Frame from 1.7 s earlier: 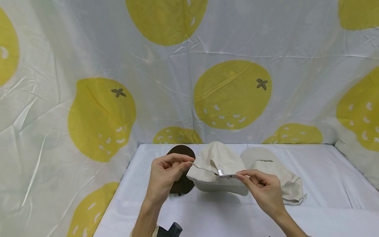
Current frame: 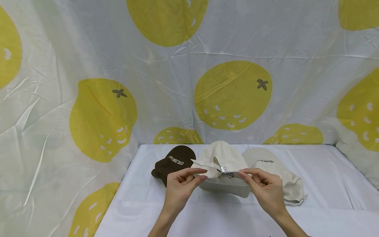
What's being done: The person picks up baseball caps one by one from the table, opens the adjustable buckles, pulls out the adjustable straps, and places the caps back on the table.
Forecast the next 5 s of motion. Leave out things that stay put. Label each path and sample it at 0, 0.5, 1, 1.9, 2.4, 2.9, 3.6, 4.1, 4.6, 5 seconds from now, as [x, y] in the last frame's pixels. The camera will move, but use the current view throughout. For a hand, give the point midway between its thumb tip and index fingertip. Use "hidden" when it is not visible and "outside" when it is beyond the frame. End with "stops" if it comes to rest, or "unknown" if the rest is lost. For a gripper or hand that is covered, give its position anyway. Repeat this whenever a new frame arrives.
left hand: [202, 175] [214, 174] [219, 169] [219, 165] [219, 164] [219, 163] [221, 165] [221, 169] [220, 173] [218, 178]
right hand: [238, 175] [239, 172] [241, 170] [239, 174] [232, 168] [229, 165] [230, 166] [231, 167] stops

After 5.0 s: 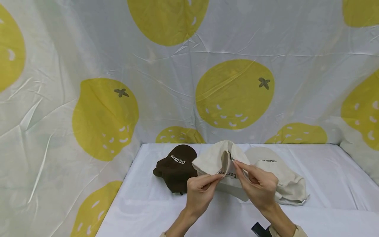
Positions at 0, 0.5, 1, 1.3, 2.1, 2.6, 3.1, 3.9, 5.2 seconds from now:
cream baseball cap: [222, 167] [220, 167] [220, 168] [219, 168] [217, 169] [217, 170] [218, 171] [218, 174] [218, 188]
left hand: [219, 178] [214, 184] [210, 186] [209, 188] [202, 191] [201, 192] [199, 192] [198, 194] [208, 162]
right hand: [234, 166] [235, 163] [235, 163] [235, 163] [234, 165] [236, 173] [236, 184] [237, 191] [233, 207]

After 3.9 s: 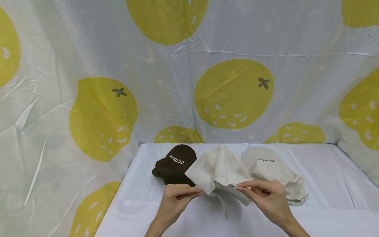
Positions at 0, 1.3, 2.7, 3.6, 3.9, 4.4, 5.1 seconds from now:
cream baseball cap: [218, 174] [218, 188] [216, 202] [219, 202] stops
left hand: [198, 195] [208, 162] [207, 179] [207, 177] [209, 179] stops
right hand: [237, 191] [234, 208] [233, 209] [235, 205] [232, 195] [226, 189] [225, 187]

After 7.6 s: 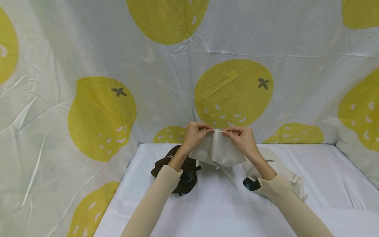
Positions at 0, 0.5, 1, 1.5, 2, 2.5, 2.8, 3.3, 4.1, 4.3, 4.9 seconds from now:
cream baseball cap: [218, 149] [219, 163] [221, 169] stops
left hand: [210, 130] [212, 147] [213, 160] [213, 167] [214, 168] [222, 165] [236, 166] [260, 174] [271, 182] stops
right hand: [219, 133] [221, 148] [223, 162] [223, 169] [224, 171] [232, 169] [242, 167] [265, 169] [285, 180] [285, 182] [286, 185]

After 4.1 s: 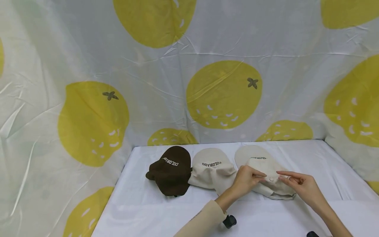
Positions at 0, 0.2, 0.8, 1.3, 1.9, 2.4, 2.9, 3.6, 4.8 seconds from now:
cream baseball cap: [266, 172] [266, 172] [266, 173] [272, 183] [278, 197] [275, 208] [262, 214] [233, 214] [214, 200]
left hand: [264, 178] [263, 178] [263, 177] [267, 176] [267, 178] [258, 186] [245, 193] [220, 193] [200, 174]
right hand: [277, 176] [276, 178] [278, 181] [286, 177] [290, 181] [283, 190] [270, 195] [242, 192] [227, 185]

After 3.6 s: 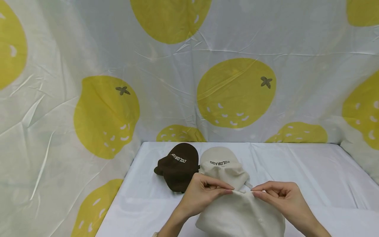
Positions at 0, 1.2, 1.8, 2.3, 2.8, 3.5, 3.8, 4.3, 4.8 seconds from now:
cream baseball cap: [242, 215] [222, 199] [220, 190] [216, 185] [216, 182] [215, 182] [214, 179] [213, 171] [207, 169]
left hand: [229, 193] [209, 173] [204, 162] [201, 157] [200, 155] [201, 154] [200, 152] [205, 158] [223, 181]
right hand: [251, 193] [236, 185] [242, 191] [248, 207] [247, 210] [250, 200] [248, 191] [243, 181] [238, 177]

